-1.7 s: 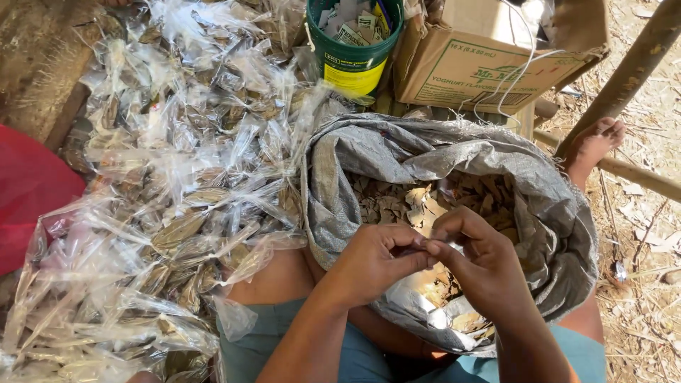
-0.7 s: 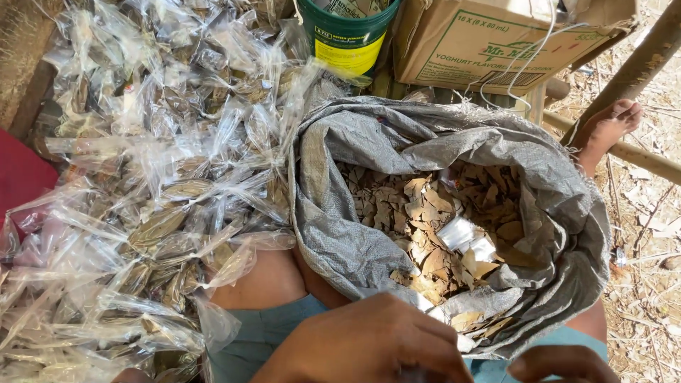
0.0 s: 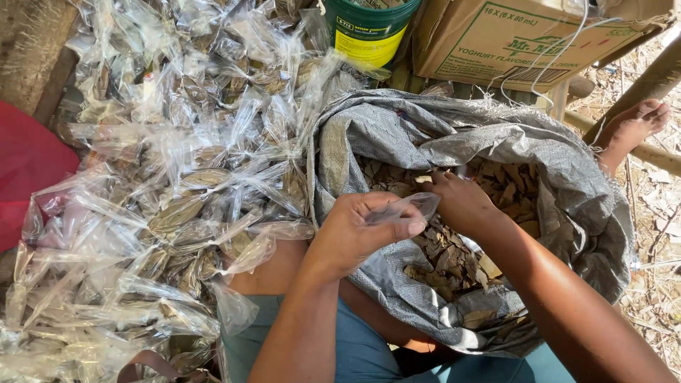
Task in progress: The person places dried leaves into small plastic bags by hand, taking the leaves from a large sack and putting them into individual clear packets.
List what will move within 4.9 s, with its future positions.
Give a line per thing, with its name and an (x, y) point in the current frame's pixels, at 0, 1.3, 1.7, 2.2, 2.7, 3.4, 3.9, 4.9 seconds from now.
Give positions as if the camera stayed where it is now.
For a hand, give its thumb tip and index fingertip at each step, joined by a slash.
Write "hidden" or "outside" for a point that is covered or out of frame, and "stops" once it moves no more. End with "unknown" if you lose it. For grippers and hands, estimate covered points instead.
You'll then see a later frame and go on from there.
small clear plastic bag: (402, 211) (413, 201) (413, 200) (421, 215) (415, 223) (422, 231) (425, 233) (433, 235)
bunch of dried leaves: hidden (448, 212) (462, 196) (512, 216) (455, 211) (460, 215) (453, 225) (443, 231)
left hand: (423, 227)/(422, 218) (428, 213)/(424, 213) (428, 214)/(428, 210) (440, 237)/(436, 237) (440, 248)/(445, 232) (445, 255)/(451, 239) (446, 261)/(453, 245) (452, 266)/(456, 249)
right hand: (446, 204)/(429, 195) (422, 224)/(428, 227) (438, 215)/(443, 220) (493, 229)/(495, 214) (473, 230)/(480, 193) (510, 222)/(508, 203) (523, 230)/(537, 190) (482, 235)/(483, 205)

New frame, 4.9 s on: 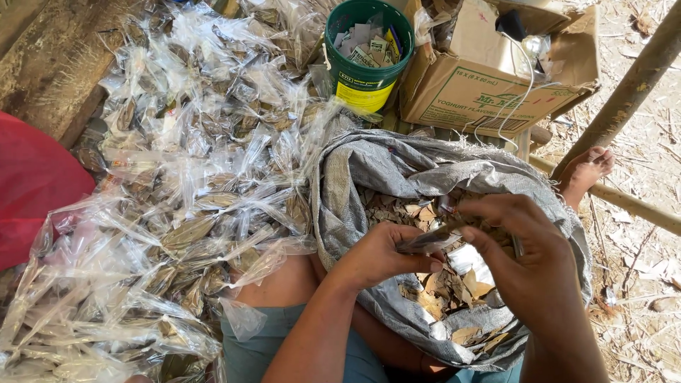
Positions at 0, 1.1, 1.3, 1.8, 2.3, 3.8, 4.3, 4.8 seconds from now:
small clear plastic bag: (424, 244) (404, 222) (404, 213) (406, 215) (412, 215) (433, 234) (449, 230) (441, 219)
bunch of dried leaves: (432, 237) (408, 217) (404, 209) (408, 211) (412, 213) (429, 235) (439, 234) (433, 225)
left hand: (440, 269)/(443, 256) (429, 241)/(427, 231) (424, 228)/(420, 219) (425, 229)/(422, 223) (426, 231)/(420, 218) (440, 258)/(442, 252) (442, 261)/(448, 270) (433, 255)/(423, 189)
right hand: (463, 236)/(463, 212) (424, 225)/(424, 218) (436, 208)/(437, 203) (418, 232)/(418, 223) (447, 218)/(447, 211) (458, 223)/(451, 214) (492, 216)/(479, 202) (464, 220)/(456, 206)

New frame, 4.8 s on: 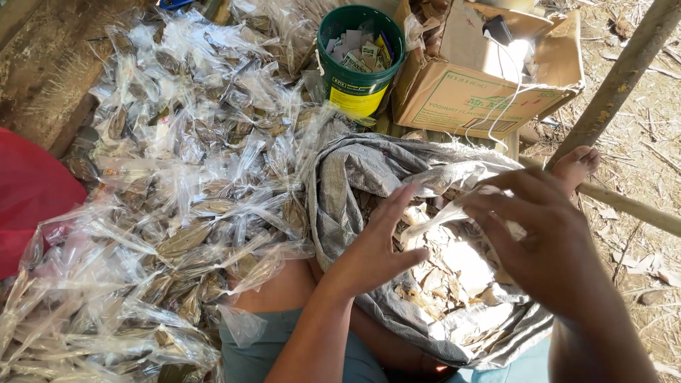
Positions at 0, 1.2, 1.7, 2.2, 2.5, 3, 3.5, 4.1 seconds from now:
small clear plastic bag: (438, 218) (448, 219) (407, 236) (405, 238) (435, 246) (426, 247) (440, 237) (345, 78)
bunch of dried leaves: (431, 223) (448, 219) (410, 242) (404, 255) hidden hidden hidden (314, 116)
left hand: (432, 253)/(419, 189) (430, 239)/(423, 267) (407, 212)/(410, 200) (409, 223)/(415, 222) (432, 252)/(437, 251) (424, 233)/(427, 228) (438, 246)/(433, 241) (337, 148)/(309, 119)
right hand: (462, 217)/(453, 204) (415, 240)/(406, 228) (390, 260)/(388, 267) (398, 255)/(392, 263) (437, 240)/(429, 233) (436, 243)/(423, 244) (448, 228)/(448, 227) (571, 209)/(575, 199)

